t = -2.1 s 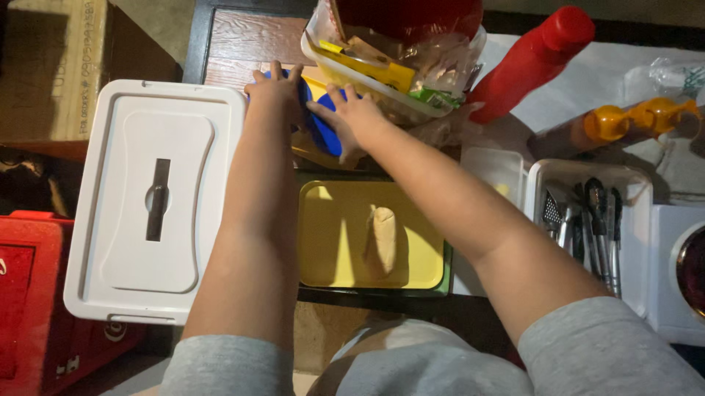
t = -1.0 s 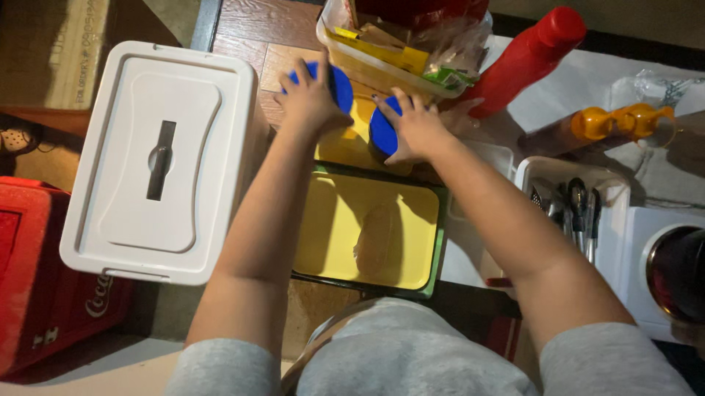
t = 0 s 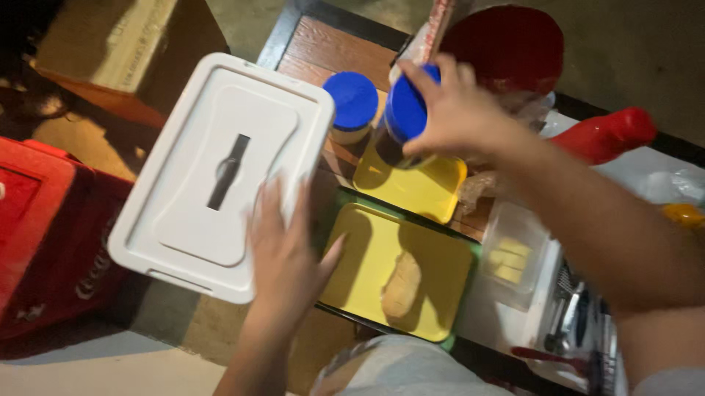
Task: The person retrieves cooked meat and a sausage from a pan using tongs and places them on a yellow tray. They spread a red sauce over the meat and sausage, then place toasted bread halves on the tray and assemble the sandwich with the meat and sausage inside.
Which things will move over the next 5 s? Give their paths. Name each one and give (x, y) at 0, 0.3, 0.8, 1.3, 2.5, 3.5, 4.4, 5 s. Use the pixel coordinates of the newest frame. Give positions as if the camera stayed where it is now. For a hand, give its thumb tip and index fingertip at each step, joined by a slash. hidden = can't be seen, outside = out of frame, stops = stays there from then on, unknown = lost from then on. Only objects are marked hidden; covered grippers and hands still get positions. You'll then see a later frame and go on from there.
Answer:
blue-lidded jar with dark label: (405, 119) (334, 41) (354, 66) (341, 33) hidden hidden hidden (366, 20)
small yellow tray: (412, 178) (412, 178) (412, 178) (412, 178) (412, 178) (412, 178) (412, 178) (393, 148)
left hand: (343, 240)/(302, 182) (282, 284)/(257, 236) (277, 272)/(260, 228) (267, 281)/(242, 248) (317, 299)/(326, 277) (477, 362)/(504, 323) (335, 178)/(328, 155) (344, 136)/(342, 131)
right hand: (410, 158)/(401, 63) (335, 56)/(352, 39) (345, 77)/(348, 19) (329, 52)/outside (418, 169)/(426, 114) outside (506, 372)/(507, 350) outside/(600, 394)

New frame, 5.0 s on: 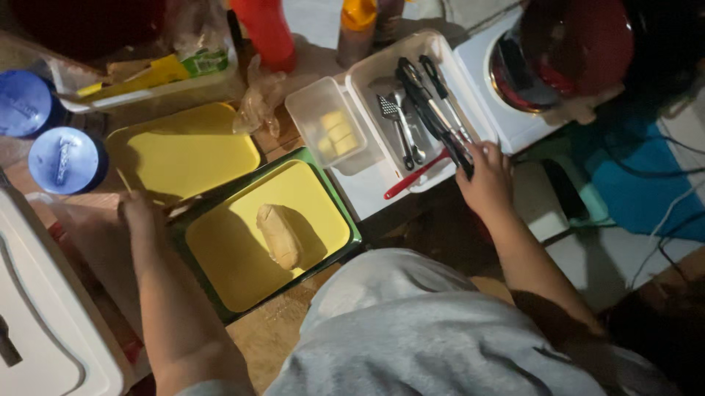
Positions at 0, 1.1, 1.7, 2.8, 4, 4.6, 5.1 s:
small yellow tray: (183, 154) (341, 237) (488, 156) (515, 154) (545, 124) (536, 128) (484, 156)
black-tipped metal tongs: (441, 105) (466, 96) (587, 60) (598, 52) (563, 94) (511, 109) (615, 55)
smooth browned meat piece: hidden hidden (636, 46) (598, 50) (508, 145) (491, 154) (429, 182)
left hand: (146, 186)/(143, 183) (268, 295)/(264, 263) (447, 247)/(441, 209) (476, 219)/(462, 189) (535, 212)/(497, 165) (524, 210)/(490, 168) (461, 231)/(440, 206)
right hand: (457, 171)/(465, 145) (608, 126)/(617, 101) outside outside outside outside outside

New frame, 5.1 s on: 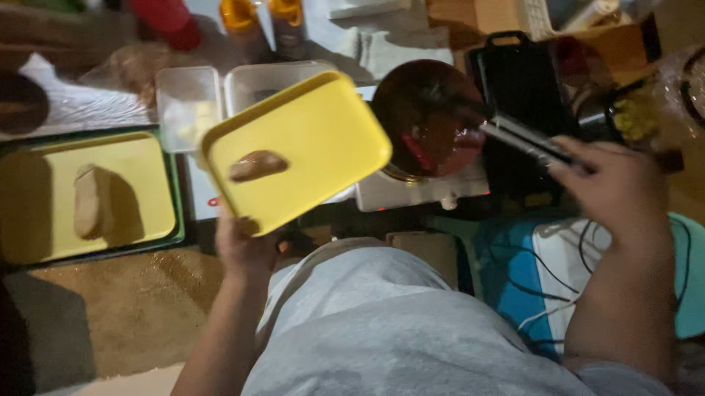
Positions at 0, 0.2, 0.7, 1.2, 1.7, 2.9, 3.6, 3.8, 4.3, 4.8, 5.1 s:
small yellow tray: (295, 152) (267, 155) (272, 148) (286, 149) (357, 132) (362, 147) (261, 141) stops
black-tipped metal tongs: (518, 134) (493, 145) (476, 139) (494, 133) (512, 129) (427, 152) (479, 164) (497, 154) (463, 170) (488, 150) (476, 156)
smooth browned meat piece: (258, 166) (232, 173) (235, 166) (250, 163) (323, 134) (324, 161) (228, 170) stops
rough browned meat piece: hidden hidden hidden (415, 96) (401, 84) (323, 139) (225, 139) (221, 141) (228, 141) (221, 144) (224, 145)
red sausage: (418, 152) (418, 152) (418, 152) (418, 152) hidden hidden (419, 156) (426, 127) (429, 123) (432, 119) (422, 128)
left hand: (238, 209)/(242, 185) (218, 222)/(215, 185) (220, 217)/(216, 179) (227, 204)/(231, 178) (304, 180)/(301, 148) (304, 202)/(300, 157) (208, 204)/(210, 176) (213, 211)/(208, 178) (218, 210)/(213, 179) stops
right hand: (553, 171)/(565, 140) (532, 176)/(536, 145) (508, 165)/(512, 147) (545, 169)/(545, 150) (570, 175)/(573, 140) (504, 187)/(499, 149) (519, 195)/(525, 165) (531, 196)/(544, 167) (494, 197)/(500, 172) (520, 186)/(533, 156) (505, 189)/(512, 164)

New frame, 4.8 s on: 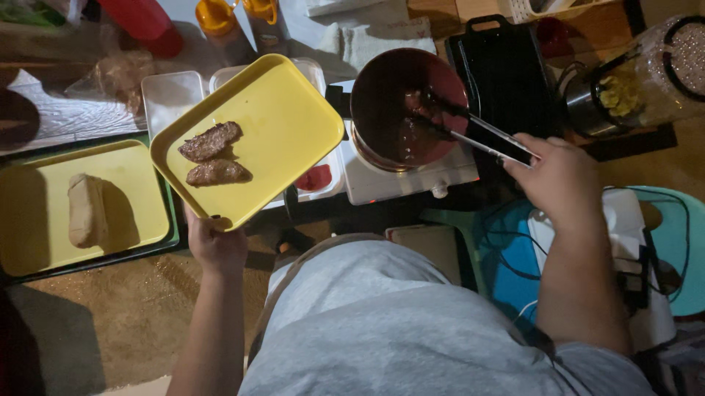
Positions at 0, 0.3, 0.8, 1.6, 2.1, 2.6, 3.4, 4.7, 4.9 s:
small yellow tray: (247, 141) (248, 142) (259, 146) (279, 134) (306, 135) (317, 144) (315, 149) (283, 169) (275, 164)
black-tipped metal tongs: (474, 131) (461, 140) (467, 143) (448, 144) (466, 143) (434, 147) (448, 133) (418, 149) (418, 149)
smooth browned meat piece: (218, 173) (220, 173) (228, 175) (241, 161) (269, 156) (283, 166) (279, 169) (251, 195) (240, 192)
rough browned meat piece: (210, 142) (213, 143) (222, 145) (237, 133) (266, 128) (280, 139) (279, 142) (245, 166) (235, 162)
red sausage: (415, 105) (407, 114) (401, 127) (414, 119) (422, 115) (424, 111) (427, 104) (421, 98) (421, 98)
dark red pan with black handle: (409, 108) (409, 108) (409, 108) (417, 101) (431, 99) (427, 98) (427, 98) (405, 101) (398, 99)
left hand: (210, 212)/(199, 179) (210, 212)/(200, 180) (217, 212)/(210, 178) (234, 200)/(225, 166) (261, 199)/(254, 162) (282, 209)/(281, 185) (272, 206)/(262, 176) (245, 233)/(235, 202) (241, 233)/(230, 207)
right hand: (506, 164)/(518, 133) (492, 168)/(498, 144) (499, 170)/(510, 142) (494, 160)/(503, 148) (504, 162)/(512, 152) (477, 163)/(485, 152) (480, 159)/(491, 146) (379, 112)/(387, 120) (412, 111)/(415, 119)

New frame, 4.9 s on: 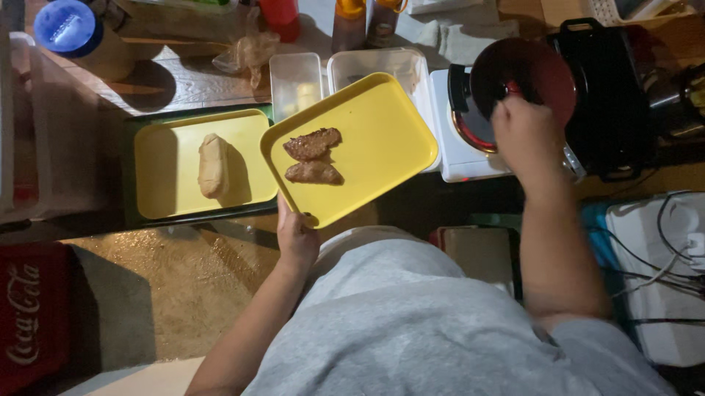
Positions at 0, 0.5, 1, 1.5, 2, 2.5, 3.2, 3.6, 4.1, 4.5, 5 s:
small yellow tray: (349, 150) (355, 148) (363, 151) (354, 145) (349, 138) (345, 136) (352, 138) stops
black-tipped metal tongs: (564, 154) (564, 154) (564, 154) (556, 137) (549, 123) (548, 142) (578, 124) (557, 139) (591, 122) (571, 129) (597, 123)
smooth browned meat piece: (314, 173) (318, 171) (325, 172) (320, 167) (315, 163) (312, 159) (317, 160) stops
rough browned meat piece: (313, 144) (318, 141) (327, 142) (320, 136) (313, 133) (310, 129) (317, 129) stops
red sausage: (513, 90) (513, 90) (513, 90) (513, 90) (495, 99) (498, 98) (503, 97) (501, 103) (498, 111) stops
left hand: (309, 213)/(304, 186) (305, 212)/(294, 170) (306, 201)/(299, 171) (304, 200)/(296, 166) (301, 199)/(294, 162) (297, 195)/(291, 161) (302, 196)/(295, 161) stops
right hand: (494, 108)/(494, 117) (583, 225)/(580, 241) (483, 283)/(486, 287) (534, 192)/(550, 177) (528, 164)/(547, 136) (515, 174)/(527, 151) (550, 162)/(562, 138) (530, 170)/(537, 150) (561, 165)/(578, 140) (543, 164)/(552, 142) (561, 164)/(575, 139)

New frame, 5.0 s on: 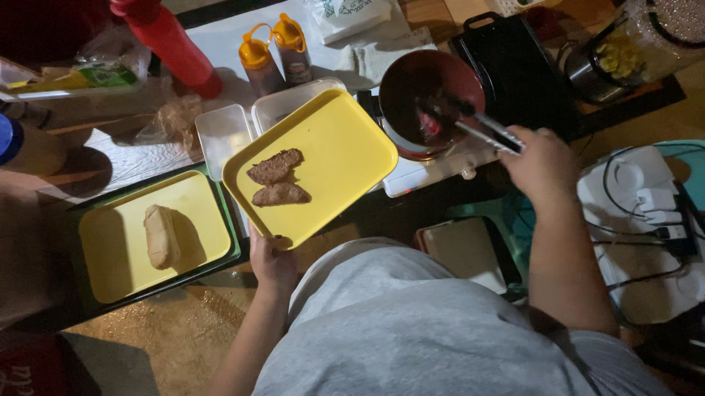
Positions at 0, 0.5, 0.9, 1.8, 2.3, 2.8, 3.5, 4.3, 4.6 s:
black-tipped metal tongs: (479, 125) (469, 129) (464, 137) (477, 126) (477, 127) (478, 129) (481, 130) (484, 149) (483, 152)
smooth browned meat piece: (281, 195) (283, 196) (284, 194) (284, 193) (290, 190) (288, 190) (291, 189) stops
rough browned meat piece: (275, 167) (277, 167) (278, 167) (279, 165) (286, 162) (283, 163) (286, 162) stops
red sausage: (428, 121) (432, 113) (432, 106) (434, 91) (440, 85) (442, 84) (447, 75) (447, 97) (444, 101)
left hand: (274, 236)/(260, 200) (275, 235)/(261, 201) (274, 232)/(263, 201) (275, 226)/(264, 198) (280, 225)/(269, 196) (279, 227)/(267, 194) (278, 223)/(268, 193) (288, 224)/(272, 189) (292, 224)/(276, 190)
right hand: (503, 154)/(509, 130) (492, 154)/(496, 134) (485, 158)/(490, 139) (501, 168)/(506, 148) (497, 173)/(503, 155) (495, 174)/(502, 156) (491, 175)/(503, 156) (498, 193)/(509, 173) (497, 195)/(507, 176)

